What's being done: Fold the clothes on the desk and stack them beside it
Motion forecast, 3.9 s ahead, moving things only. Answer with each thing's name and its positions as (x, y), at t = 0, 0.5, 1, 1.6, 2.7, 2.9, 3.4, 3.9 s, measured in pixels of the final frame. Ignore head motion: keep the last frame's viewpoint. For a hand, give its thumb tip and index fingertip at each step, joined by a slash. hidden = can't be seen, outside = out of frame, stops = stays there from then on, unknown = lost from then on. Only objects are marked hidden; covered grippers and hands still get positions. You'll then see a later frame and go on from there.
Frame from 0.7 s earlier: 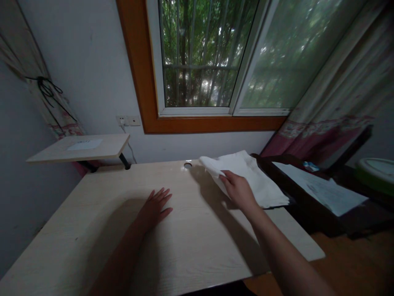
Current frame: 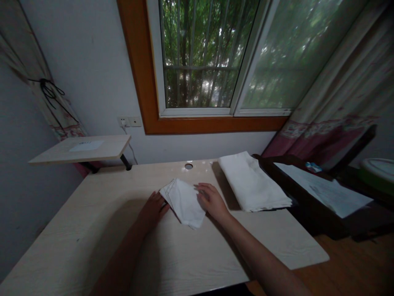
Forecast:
small white garment: (183, 202) (179, 197) (173, 200) (175, 204) (181, 209) (177, 207) (190, 198) (188, 212)
left hand: (169, 206)/(172, 197) (161, 198)/(165, 196) (150, 193)/(147, 187) (154, 200)/(160, 193) (158, 198)/(160, 197) (150, 195)/(151, 193) (162, 205)/(165, 193) (166, 209)/(170, 199)
right hand: (200, 195)/(196, 189) (178, 220)/(173, 212) (199, 179)/(192, 179) (194, 193)/(191, 183) (205, 181)/(206, 180) (203, 182)/(206, 181) (219, 173)/(220, 167) (180, 204)/(177, 187)

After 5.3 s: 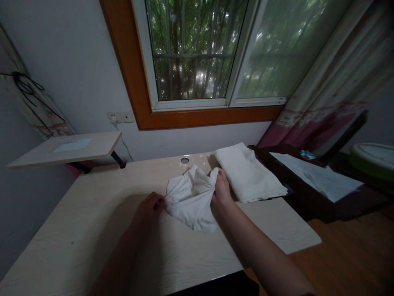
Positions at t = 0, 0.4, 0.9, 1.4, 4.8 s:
small white garment: (192, 198) (172, 189) (170, 197) (173, 192) (165, 182)
left hand: (162, 202)/(163, 203) (114, 194)/(110, 190) (146, 195)/(145, 191) (158, 203)/(161, 201) (112, 195)/(103, 185)
right hand: (213, 171)/(215, 171) (228, 155)/(231, 153) (175, 210)/(171, 206) (193, 196)/(188, 195) (215, 152)/(212, 148)

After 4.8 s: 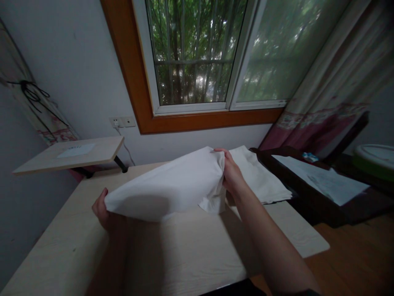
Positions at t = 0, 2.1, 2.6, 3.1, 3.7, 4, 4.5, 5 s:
small white garment: (169, 187) hidden hidden (69, 232) (77, 227) stops
large white garment: (257, 177) (257, 177) (257, 177) (257, 177) (256, 173) (255, 174) (196, 200) (193, 202)
right hand: (218, 157)/(215, 152) (201, 190)/(199, 191) (200, 193)/(197, 196) (227, 187)/(222, 180) (240, 185)/(237, 178) (239, 184)/(237, 181) (185, 210)/(181, 211) (204, 201)/(200, 190)

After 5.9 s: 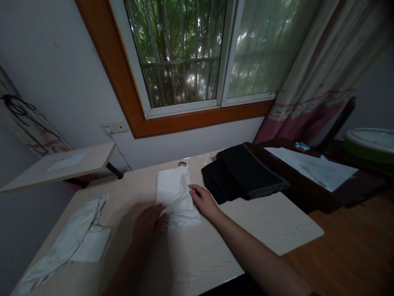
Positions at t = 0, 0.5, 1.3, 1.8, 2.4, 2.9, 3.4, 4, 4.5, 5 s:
large white garment: (177, 198) (175, 198) (163, 205) (166, 199) (170, 210) (169, 214) (178, 199) (181, 197) (187, 201) (174, 206)
right hand: (192, 191)/(189, 187) (187, 205)/(184, 195) (201, 189)/(200, 187) (227, 162)/(229, 161) (193, 190)/(186, 190) (185, 189)/(185, 191) (221, 152)/(222, 149) (192, 212)/(189, 207) (201, 171)/(204, 174) (205, 162)/(207, 166)

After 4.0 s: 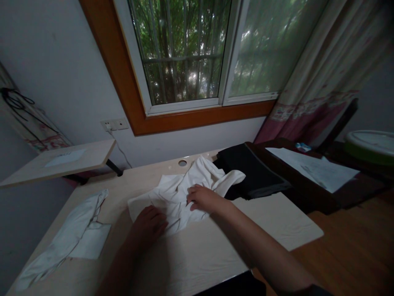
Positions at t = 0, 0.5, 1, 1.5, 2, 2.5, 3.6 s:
large white garment: (182, 196) (188, 200) (176, 206) (184, 209) (187, 211) (178, 207) (169, 210)
left hand: (165, 223)/(166, 221) (159, 217)/(160, 202) (123, 205)/(122, 204) (150, 208)/(145, 199) (149, 212)/(151, 203) (128, 208)/(127, 202) (122, 200)/(117, 195)
right hand: (192, 211)/(189, 206) (202, 170)/(206, 173) (208, 161)/(210, 165) (196, 171)/(195, 172) (182, 196)/(185, 194) (187, 190)/(188, 187) (173, 192)/(174, 191)

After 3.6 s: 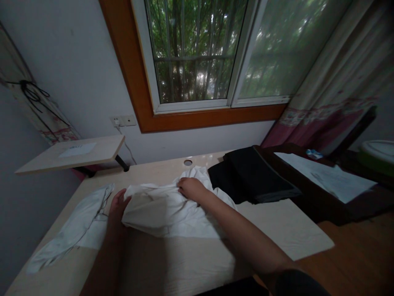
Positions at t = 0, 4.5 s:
large white garment: (175, 208) (81, 221)
left hand: (131, 194)/(126, 189) (135, 206)/(135, 199)
right hand: (180, 190)/(181, 190) (246, 179)/(246, 173)

